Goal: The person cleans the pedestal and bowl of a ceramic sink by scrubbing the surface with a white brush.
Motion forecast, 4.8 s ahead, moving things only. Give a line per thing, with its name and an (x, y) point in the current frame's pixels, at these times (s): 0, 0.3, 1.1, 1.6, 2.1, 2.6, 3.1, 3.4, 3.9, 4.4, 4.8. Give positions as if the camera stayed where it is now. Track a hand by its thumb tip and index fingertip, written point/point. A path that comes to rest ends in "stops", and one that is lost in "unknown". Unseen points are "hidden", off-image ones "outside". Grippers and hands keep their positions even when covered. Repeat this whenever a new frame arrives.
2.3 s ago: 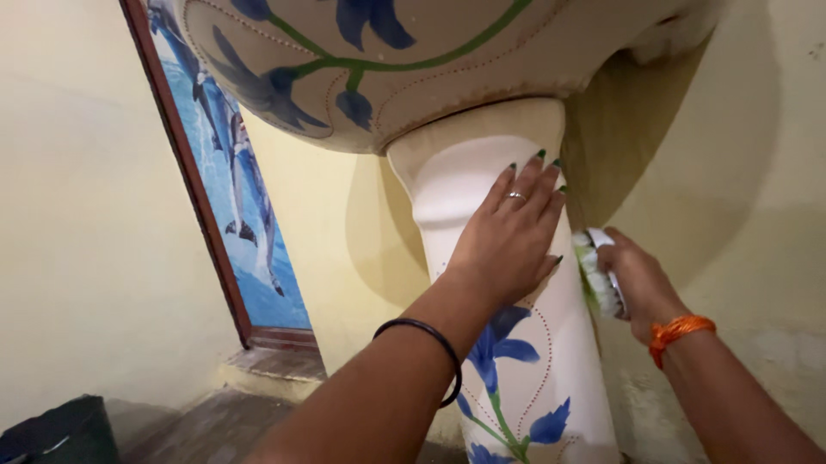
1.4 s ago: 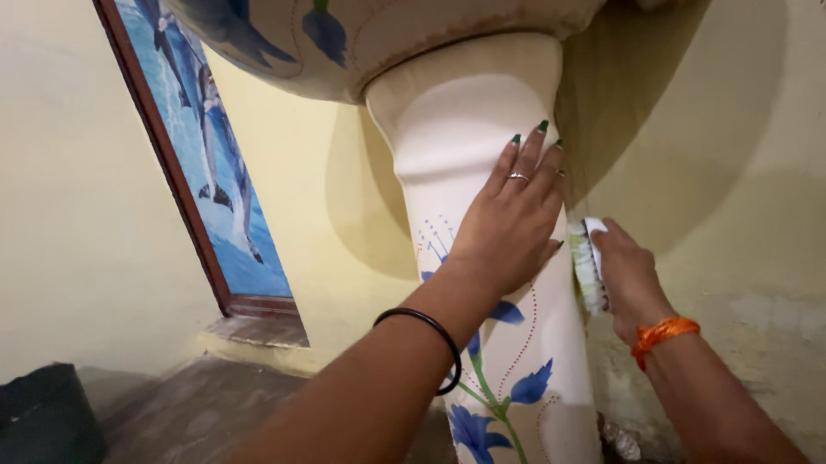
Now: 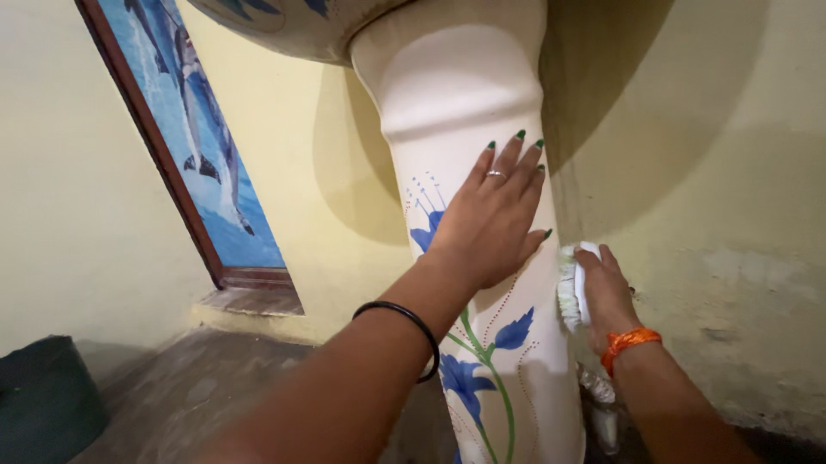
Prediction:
white scrub brush: (576, 285) (569, 237) (579, 319) (560, 251) (573, 296) (572, 318) (575, 309) (588, 353) (581, 323) (588, 351) (592, 388)
left hand: (544, 236)/(535, 167) (537, 242)/(534, 186) (543, 259)/(536, 197) (517, 273)/(533, 218) (536, 306)/(547, 250) (535, 342)/(553, 288) (535, 337)/(553, 286) (533, 342)/(556, 293) (542, 365)/(552, 320) (549, 386)/(555, 348) (549, 416)/(554, 378)
right hand: (579, 251)/(597, 246) (575, 198)/(595, 186) (582, 292)/(613, 280) (563, 224)/(608, 209) (575, 274)/(626, 262) (579, 290)/(622, 283) (579, 278)/(610, 262) (590, 322)/(611, 312) (589, 296)/(608, 279) (590, 325)/(595, 312) (595, 361)/(595, 360)

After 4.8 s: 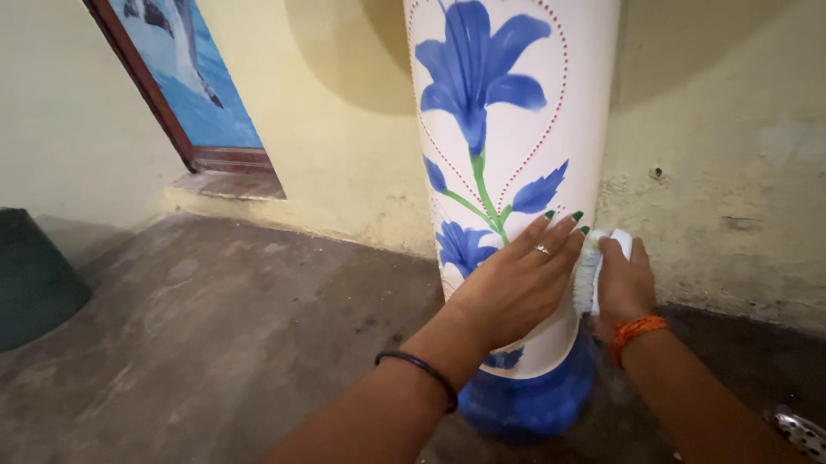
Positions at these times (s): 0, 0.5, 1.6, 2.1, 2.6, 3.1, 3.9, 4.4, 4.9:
white scrub brush: (595, 271) (602, 220) (589, 283) (593, 288) (593, 336) (593, 368) (598, 354) (583, 387) (596, 359)
left hand: (552, 291)/(561, 252) (542, 284)/(559, 241) (535, 317)/(560, 274) (536, 317)/(565, 272) (538, 332)/(570, 288) (540, 400)/(556, 360) (539, 411)/(553, 367) (528, 398)/(538, 350) (520, 400)/(532, 355)
right hand: (604, 242)/(601, 243) (615, 181)/(623, 166) (605, 254)/(613, 247) (605, 260)/(608, 251) (594, 305)/(601, 300) (584, 358)/(626, 348) (593, 331)/(616, 315) (578, 376)/(619, 358) (590, 347)/(619, 325)

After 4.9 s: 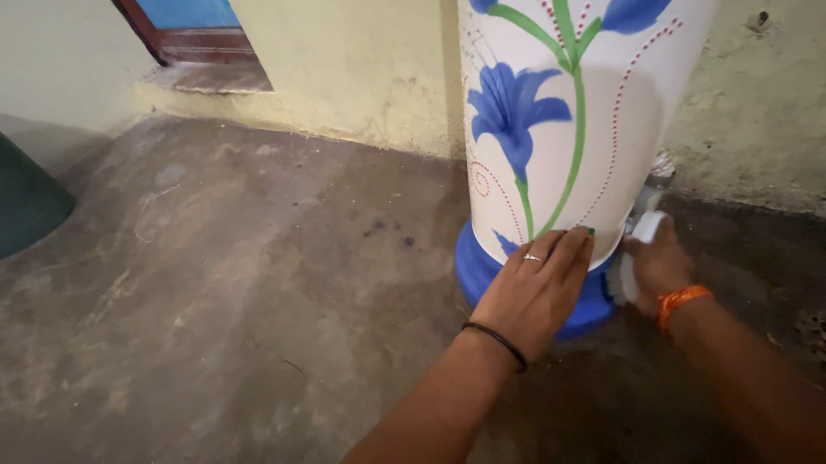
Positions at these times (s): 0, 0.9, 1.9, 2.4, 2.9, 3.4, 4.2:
white scrub brush: (634, 254) (566, 297) (533, 294) (471, 270) (441, 253) (456, 298) (428, 244)
left hand: (565, 286)/(584, 235) (479, 308)/(478, 276) (470, 288)/(451, 257) (443, 276)/(433, 258) (394, 271)/(397, 263) (411, 254)/(416, 246) (409, 258)/(417, 251)
right hand: (630, 241)/(664, 217) (554, 285)/(617, 293) (541, 331)/(552, 283) (504, 304)/(446, 274) (455, 279)/(423, 250) (467, 332)/(442, 284) (426, 275)/(419, 239)

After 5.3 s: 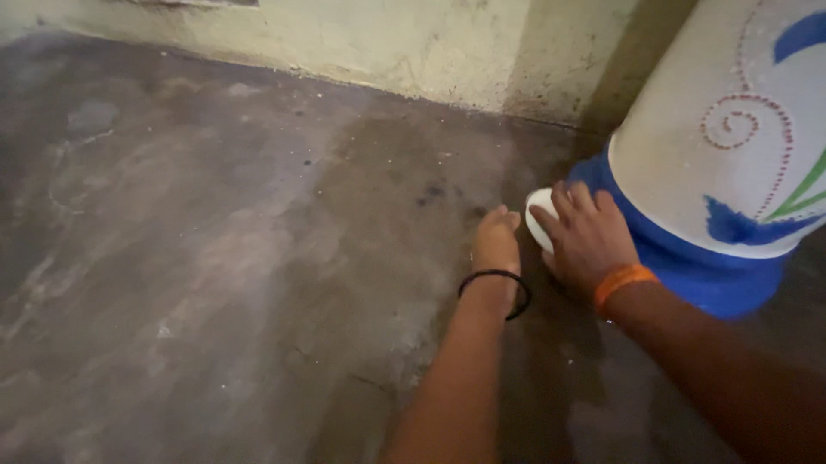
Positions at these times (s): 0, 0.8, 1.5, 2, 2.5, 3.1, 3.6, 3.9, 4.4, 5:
white scrub brush: (545, 217) (536, 213) (609, 260) (606, 195) (563, 154) (564, 182) (643, 233) (619, 218) (596, 205) (726, 250)
left hand: (512, 214)/(506, 207) (520, 211)/(514, 208) (555, 200)/(543, 192) (559, 191)/(548, 184) (508, 183)/(501, 178) (522, 187)/(516, 178) (565, 189)/(554, 183) (583, 206)/(591, 203) (572, 204)/(578, 201) (667, 231)/(653, 221)
right hand: (551, 255)/(537, 206) (541, 248)/(529, 206) (641, 298)/(584, 256) (609, 241)/(574, 195) (571, 184)/(563, 156) (577, 212)/(553, 176) (680, 263)/(613, 226) (655, 254)/(591, 220) (629, 234)/(592, 195) (754, 281)/(705, 233)

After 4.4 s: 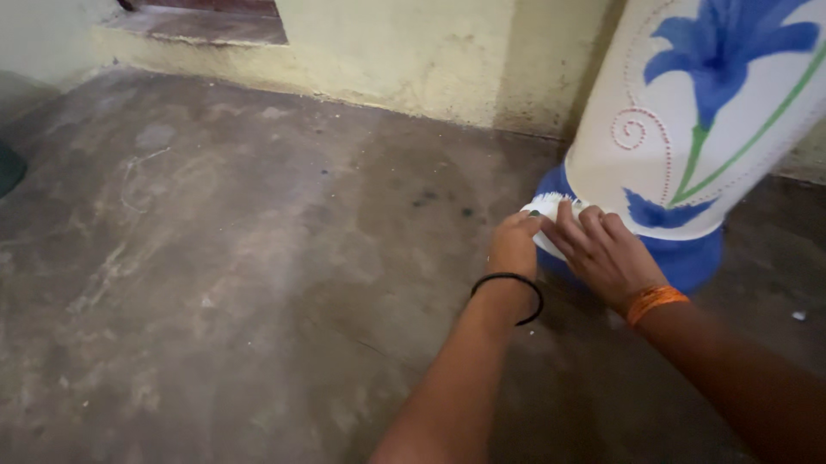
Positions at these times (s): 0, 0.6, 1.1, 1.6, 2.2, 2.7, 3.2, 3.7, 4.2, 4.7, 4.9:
white scrub brush: (551, 220) (670, 261) (673, 266) (696, 260) (737, 228) (714, 234) (748, 145) (681, 137) outside (720, 15) outside
left hand: (535, 219)/(544, 218) (611, 243)/(607, 235) (608, 256)/(598, 244) (624, 255)/(609, 241) (606, 249)/(597, 237) (634, 222)/(623, 211) (610, 197)/(609, 186) (604, 159)/(620, 147) (630, 5)/(630, 28) outside outside
right hand: (581, 246)/(546, 212) (698, 290)/(649, 245) (652, 259)/(728, 259) (710, 239)/(763, 253) (762, 202)/(746, 201) (715, 220)/(787, 224) (701, 139)/outside (664, 184)/(651, 139) (761, 28)/outside (718, 81)/(675, 6) (751, 46)/outside

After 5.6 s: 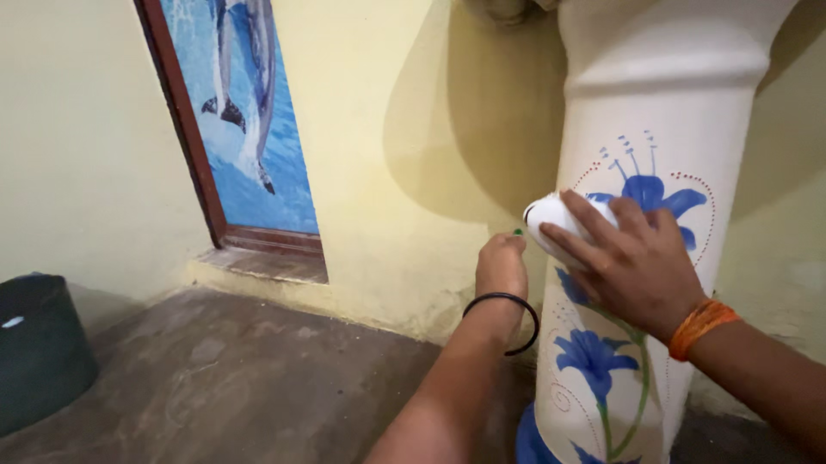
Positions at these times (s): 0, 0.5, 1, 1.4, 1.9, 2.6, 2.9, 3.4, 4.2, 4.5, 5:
white scrub brush: (564, 224) (555, 203) (551, 158) (539, 186) (532, 150) (531, 181) (530, 140) (524, 182) (531, 148) (520, 194) (518, 219)
left hand: (520, 237)/(528, 238) (522, 214)/(533, 208) (496, 226)/(505, 217) (481, 212)/(496, 210) (464, 228)/(479, 215) (462, 221)/(474, 212) (477, 216)/(493, 209) (478, 222)/(490, 215) (468, 226)/(481, 221) (469, 236)/(481, 229) (474, 246)/(484, 240)
right hand: (575, 266)/(542, 221) (564, 242)/(532, 201) (566, 202)/(534, 151) (553, 225)/(520, 179) (543, 188)/(522, 140) (543, 217)/(516, 170) (538, 177)/(516, 127) (536, 220)/(517, 174) (542, 184)/(528, 140) (532, 225)/(529, 192) (533, 253)/(519, 216)

